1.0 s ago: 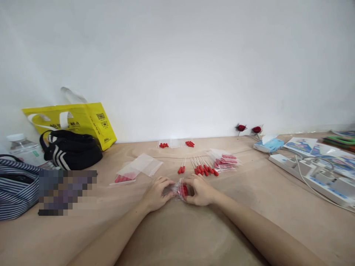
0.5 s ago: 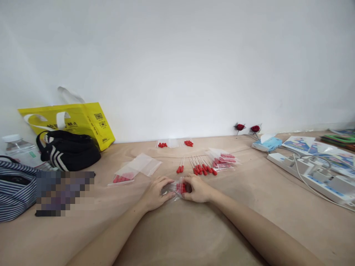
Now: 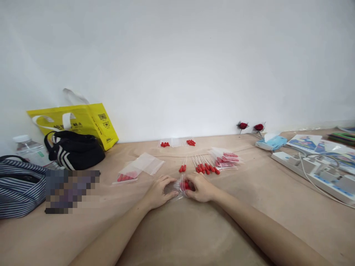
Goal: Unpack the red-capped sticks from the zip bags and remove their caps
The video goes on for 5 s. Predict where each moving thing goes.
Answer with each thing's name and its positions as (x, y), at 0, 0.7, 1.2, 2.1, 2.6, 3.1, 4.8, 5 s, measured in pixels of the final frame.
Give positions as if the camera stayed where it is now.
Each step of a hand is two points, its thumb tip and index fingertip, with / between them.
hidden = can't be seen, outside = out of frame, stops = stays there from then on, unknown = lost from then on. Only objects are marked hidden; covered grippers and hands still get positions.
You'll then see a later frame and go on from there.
clear zip bag: (175, 187) (179, 189) (181, 188) (179, 190) (181, 192) (136, 165) stops
bunch of red-capped sticks: (184, 185) (189, 183) (196, 172) (189, 165) (188, 165) (188, 165) hidden hidden
clear zip bag: (127, 176) (127, 176) (127, 176) (127, 176) (127, 176) (127, 176) hidden (146, 199)
bunch of red-capped sticks: (126, 177) (126, 177) (126, 177) (126, 177) (126, 177) (126, 177) hidden (149, 200)
left hand: (177, 192)/(177, 183) (177, 192)/(179, 182) (176, 192)/(178, 179) (177, 201)/(185, 185) (178, 202)/(183, 181) (170, 181)/(169, 173) unknown
right hand: (187, 191)/(185, 187) (192, 186)/(189, 177) (200, 172)/(201, 171) (188, 166)/(188, 168) (190, 183)/(186, 184) (198, 185)/(198, 188) (196, 182)/(193, 183) (182, 170)/(180, 171)

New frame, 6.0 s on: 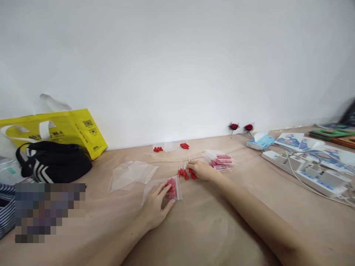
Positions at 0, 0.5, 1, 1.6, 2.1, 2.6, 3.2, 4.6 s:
clear zip bag: (163, 191) (165, 194) (168, 196) (169, 197) (170, 198) (171, 201) (176, 201) (176, 200)
bunch of red-capped sticks: (169, 190) (171, 194) (175, 194) (178, 199) (177, 201) (178, 203) (177, 199) (184, 198)
left hand: (172, 199)/(173, 185) (174, 205)/(175, 191) (181, 205)/(180, 191) (183, 190)/(186, 194) (183, 192)/(183, 195) (182, 193)/(183, 199) (172, 212)/(174, 189) (172, 206)/(177, 190)
right hand: (194, 171)/(189, 172) (193, 187)/(190, 187) (185, 198)/(189, 199) (191, 196)/(188, 198) (188, 195)/(190, 200) (189, 195)/(191, 202) (197, 200)/(189, 200) (187, 208)/(182, 198)

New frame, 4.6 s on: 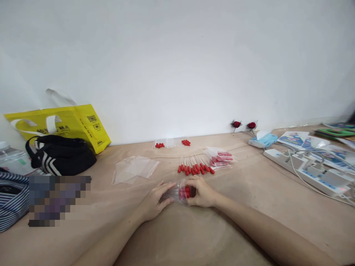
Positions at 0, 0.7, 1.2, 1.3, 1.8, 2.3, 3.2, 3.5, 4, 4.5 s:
clear zip bag: (176, 194) (178, 193) (172, 198) stops
bunch of red-capped sticks: (184, 192) (192, 186) (215, 156) (209, 157) (200, 163) (202, 164) (202, 164) hidden hidden hidden
row of red-capped sticks: (195, 166) (195, 166) (195, 166) (195, 166) (195, 166) (195, 166) (193, 166) (201, 163) (203, 164) (195, 165)
left hand: (173, 199)/(177, 185) (172, 199)/(175, 185) (171, 202)/(178, 185) (176, 205)/(184, 189) (181, 216)/(186, 195) unknown
right hand: (187, 202)/(182, 192) (193, 185)/(193, 180) (210, 155)/(211, 154) (206, 156)/(205, 154) (198, 165)/(194, 160) (198, 165)/(198, 160) (195, 167)/(199, 162) (197, 170)/(200, 158) (205, 171)/(205, 160) (209, 164)/(208, 159)

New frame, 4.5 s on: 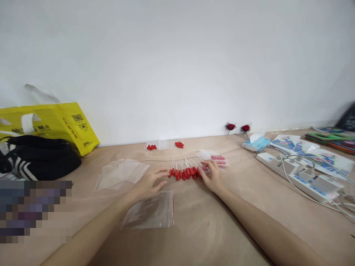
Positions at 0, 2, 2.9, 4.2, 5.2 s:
clear zip bag: (151, 210) (117, 174) (115, 181) stops
clear zip bag: (214, 157) hidden (171, 209) stops
bunch of red-capped sticks: (217, 157) hidden (171, 207) (171, 210) (170, 212)
left hand: (167, 182)/(173, 175) (127, 175)/(126, 166) (165, 212)/(173, 200) (180, 195)/(180, 203) (173, 198)/(178, 205)

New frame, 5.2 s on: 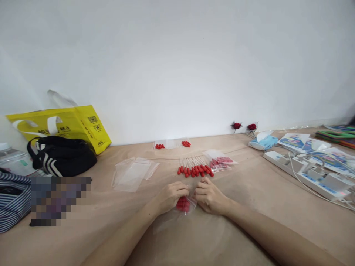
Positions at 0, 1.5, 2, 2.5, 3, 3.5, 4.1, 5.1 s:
clear zip bag: (182, 203) (180, 199) (181, 201) (179, 200) (179, 197) (177, 197) (175, 196) (167, 201)
bunch of red-capped sticks: (182, 204) (184, 198) (186, 200) (189, 197) (194, 190) (194, 187) (202, 188) (176, 176)
left hand: (185, 192)/(189, 198) (175, 203)/(179, 190) (174, 203)/(179, 193) (174, 201)/(177, 195) (172, 199)/(174, 188) (176, 205)/(182, 195) (172, 206)/(178, 197) (180, 168)/(182, 173)
right hand: (196, 198)/(198, 203) (193, 210)/(188, 191) (193, 213)/(188, 196) (193, 209)/(186, 195) (199, 198)/(192, 189) (196, 195)/(193, 183) (203, 190)/(203, 186) (184, 190)/(182, 177)

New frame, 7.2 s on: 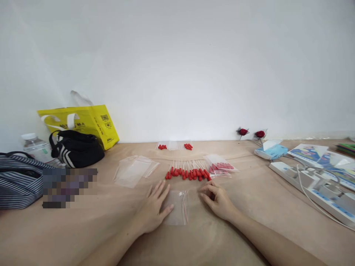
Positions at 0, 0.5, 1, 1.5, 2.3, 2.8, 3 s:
clear zip bag: (171, 207) (138, 171) (134, 168) (129, 173) stops
zip bag of red-capped sticks: (219, 165) (218, 164) (216, 165) (173, 191) (168, 207) stops
left hand: (172, 204)/(172, 186) (139, 174)/(143, 172) (133, 171)/(136, 165) (137, 186)/(143, 177) (187, 224)/(180, 214) (182, 206)/(183, 213) (182, 207)/(182, 214)
right hand: (204, 196)/(200, 194) (227, 171)/(224, 164) (232, 161)/(229, 160) (192, 198)/(183, 195) (196, 207)/(195, 208) (195, 209)/(190, 209) (192, 208)/(186, 208)

